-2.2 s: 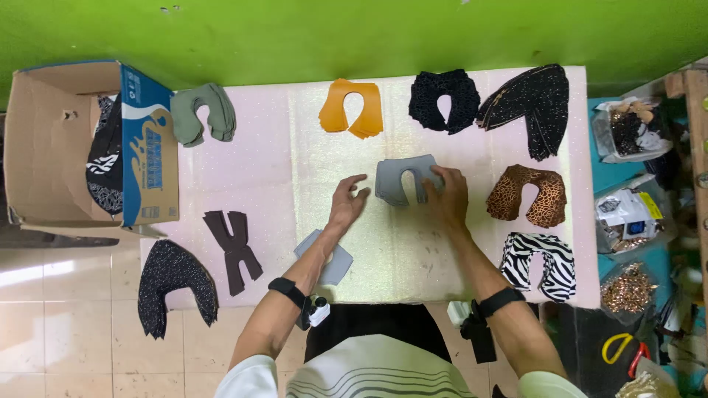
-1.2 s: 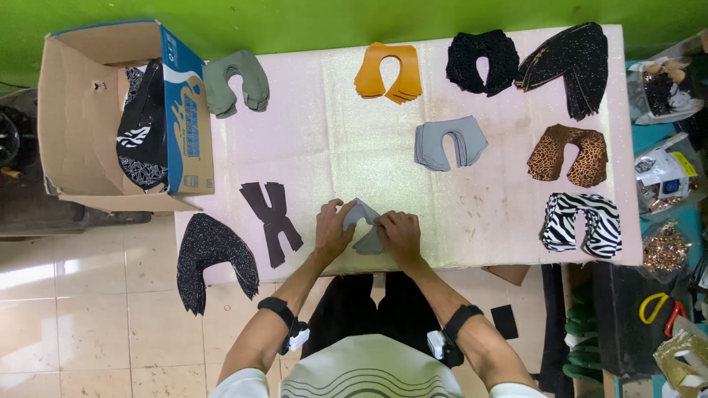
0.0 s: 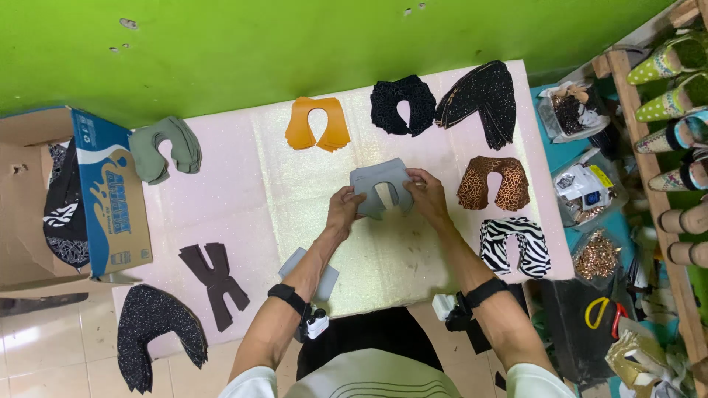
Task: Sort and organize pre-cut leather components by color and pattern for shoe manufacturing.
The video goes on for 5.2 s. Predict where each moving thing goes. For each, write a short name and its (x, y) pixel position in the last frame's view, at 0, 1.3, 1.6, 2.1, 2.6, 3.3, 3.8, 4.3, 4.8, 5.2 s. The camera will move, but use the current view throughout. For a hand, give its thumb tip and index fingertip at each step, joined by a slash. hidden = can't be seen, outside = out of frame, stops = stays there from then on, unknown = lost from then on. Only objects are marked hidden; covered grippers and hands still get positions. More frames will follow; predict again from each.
stack of grey U-shaped leather pieces: (379, 179) (379, 179) (379, 179) (379, 179) (389, 186) (384, 190) (381, 185) (317, 183) (238, 147) (232, 135)
grey U-shaped leather piece: (310, 273) (307, 275) (334, 258) (386, 186) hidden hidden hidden hidden hidden hidden
left hand: (363, 195)/(360, 189) (301, 268)/(294, 259) (316, 254)/(315, 252) (368, 195)/(360, 183) (381, 194)/(374, 169) (379, 196)/(372, 175) (388, 185)/(377, 175) (299, 193)/(285, 171) (215, 159)/(189, 135) (209, 143)/(189, 123)
right hand: (405, 182)/(405, 172) (321, 281)/(324, 274) (348, 255)/(350, 240) (406, 188)/(407, 167) (389, 191)/(389, 166) (390, 194)/(388, 173) (391, 191)/(392, 177) (332, 177)/(331, 158) (255, 142)/(259, 119) (242, 131)/(250, 108)

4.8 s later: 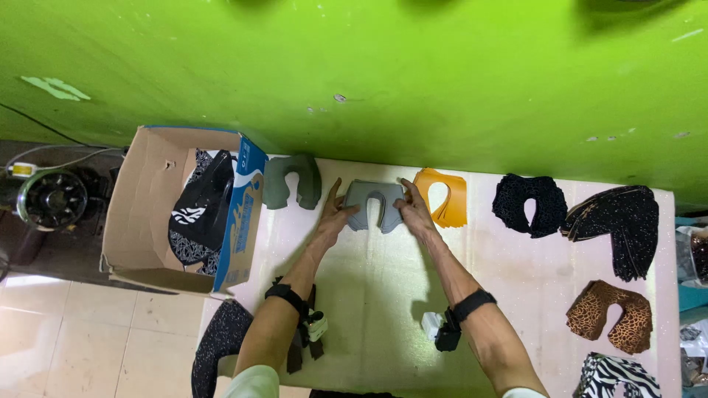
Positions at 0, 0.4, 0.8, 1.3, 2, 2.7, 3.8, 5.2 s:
stack of grey U-shaped leather pieces: (374, 200) (367, 185) (362, 182) (377, 186) stops
pile of olive green leather pieces: (292, 177) (292, 177) (292, 177) (296, 185) (305, 197) (427, 325) (492, 343) (477, 334)
left hand: (358, 210)/(338, 179) (352, 190)/(337, 166) (347, 190)/(332, 167) (314, 189)/(294, 182) (321, 202)/(311, 188) (454, 357)/(442, 321) (490, 344)/(491, 324) (399, 307)/(393, 296)
right hand: (396, 204)/(402, 181) (387, 190)/(396, 168) (382, 188)/(392, 166) (391, 194)/(403, 178) (399, 246)/(396, 235) (444, 326)/(446, 305) (507, 353)/(509, 352) (409, 268)/(415, 260)

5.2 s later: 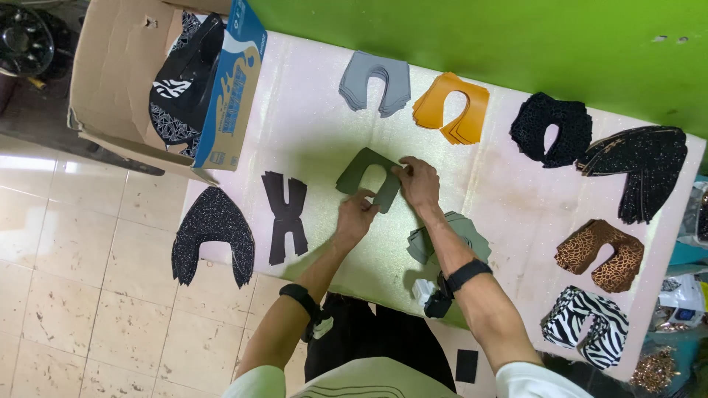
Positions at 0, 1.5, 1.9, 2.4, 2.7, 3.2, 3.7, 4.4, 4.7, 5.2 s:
pile of olive green leather pieces: (449, 240) (448, 248) (444, 249) (376, 252) (348, 246) (348, 246) (350, 253) stops
olive green U-shaped leather piece: (371, 176) (405, 192) stops
folded green leather piece with beige back: hidden hidden hidden hidden hidden (362, 248) (449, 244) (459, 253) stops
olive green U-shaped leather piece: hidden hidden hidden hidden hidden hidden hidden (353, 241) (351, 237) (358, 219)
left hand: (377, 207)/(373, 196) (424, 218)/(417, 198) (429, 248)/(422, 228) (360, 245)/(357, 233) (327, 240)/(322, 218) (348, 284)/(340, 261) (332, 262)/(333, 255) (336, 243)/(333, 222) (333, 236)/(331, 230) (351, 201)/(358, 200)
right hand: (393, 167)/(402, 162) (463, 224)/(472, 221) (458, 249)/(465, 239) (392, 260)/(393, 251) (362, 254)/(368, 243) (377, 252)/(383, 248) (477, 254)/(482, 243) (373, 262)/(379, 250) (372, 258)/(377, 254) (393, 235)/(393, 231)

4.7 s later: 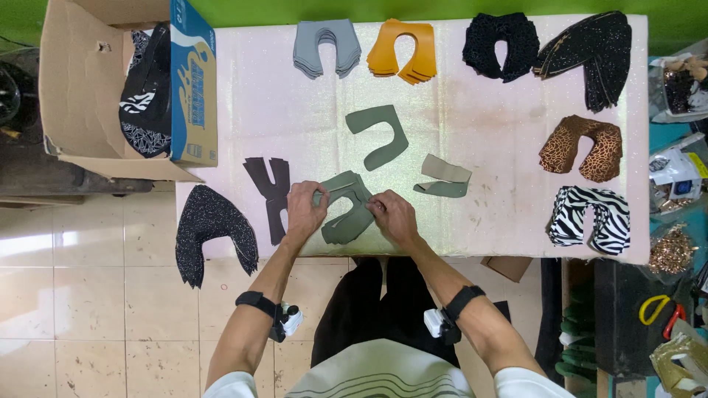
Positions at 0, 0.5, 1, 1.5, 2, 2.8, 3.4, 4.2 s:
folded green leather piece with beige back: (444, 177) (444, 177) (444, 177) (444, 177) (441, 171) (495, 169) stops
olive green U-shaped leather piece: (346, 199) (348, 179) (380, 146) (382, 147) (383, 139) (383, 139) (383, 139) hidden
olive green U-shaped leather piece: hidden hidden hidden hidden hidden (337, 208) (345, 213) (388, 139)
left hand: (327, 196)/(323, 191) (334, 155)/(341, 153) (362, 117)/(366, 112) (375, 138)/(370, 110) (355, 165)/(351, 157) (322, 226)/(332, 218) (338, 201)/(349, 168) (366, 123)/(383, 119)
right hand: (369, 205)/(373, 201) (383, 178)/(383, 176) (406, 146)/(410, 149) (391, 133)/(407, 115) (431, 191)/(433, 162) (357, 212)/(364, 198) (357, 207)/(355, 201) (399, 158)/(396, 150)

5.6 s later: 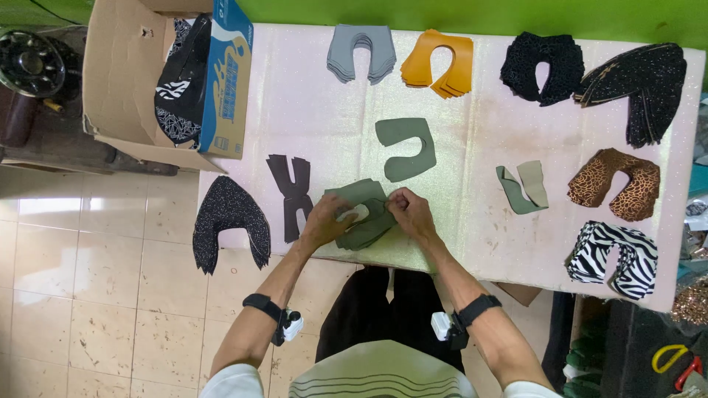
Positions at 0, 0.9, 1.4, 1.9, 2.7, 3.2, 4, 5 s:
olive green U-shaped leather piece: (409, 148) (409, 148) (409, 148) (409, 148) (409, 148) (406, 158) (432, 151) (432, 167)
olive green U-shaped leather piece: (363, 210) (412, 154) (409, 150) (409, 148) (403, 153) (407, 158) (434, 150) (436, 165)
left hand: (356, 221)/(351, 213) (399, 141)/(404, 130) (412, 185)/(405, 174) (401, 177)/(404, 171) (398, 158)/(393, 124) (403, 151)/(411, 122) (423, 136)/(438, 133) (424, 154)/(432, 144)
right hand: (388, 203)/(389, 201) (419, 175)/(416, 172) (428, 163)/(428, 156) (426, 162)/(428, 158) (414, 156)/(423, 139) (412, 148)/(415, 149) (439, 156)/(432, 149) (445, 159)/(436, 158)

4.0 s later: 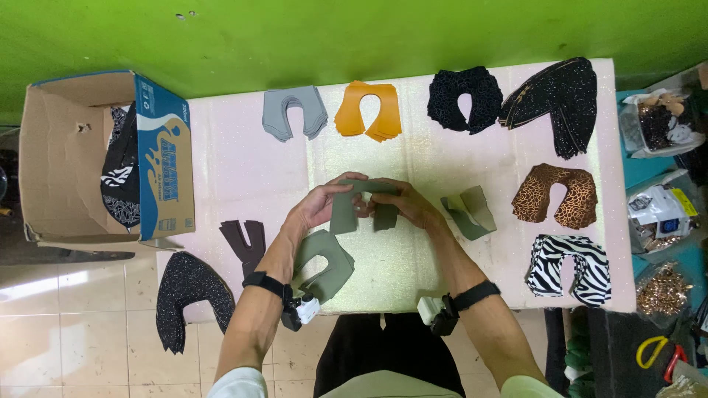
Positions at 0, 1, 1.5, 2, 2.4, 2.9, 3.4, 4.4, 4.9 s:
pile of olive green leather pieces: (324, 264) (324, 264) (324, 264) (324, 264) (324, 264) (324, 264) (324, 264) (324, 264) (313, 277)
olive green U-shaped leather piece: (365, 196) (377, 204) (366, 199) (357, 193) (357, 193) (357, 193) hidden hidden hidden
olive green U-shaped leather piece: hidden hidden hidden (317, 269) (313, 260) (312, 245) (360, 197) stops
left hand: (350, 186)/(366, 179) (362, 196)/(370, 184) (361, 184)/(365, 172) (319, 209)/(318, 196) (303, 255)/(309, 233) (307, 228)/(312, 231) (333, 193)/(344, 183) (313, 219)/(315, 207) (299, 260)/(313, 244)
right hand: (374, 199)/(368, 191) (386, 196)/(380, 194) (379, 201)/(383, 190) (342, 242)/(349, 237) (321, 258)/(324, 245) (338, 241)/(336, 233) (377, 212)/(380, 199) (327, 262)/(338, 249) (326, 275)/(325, 259)

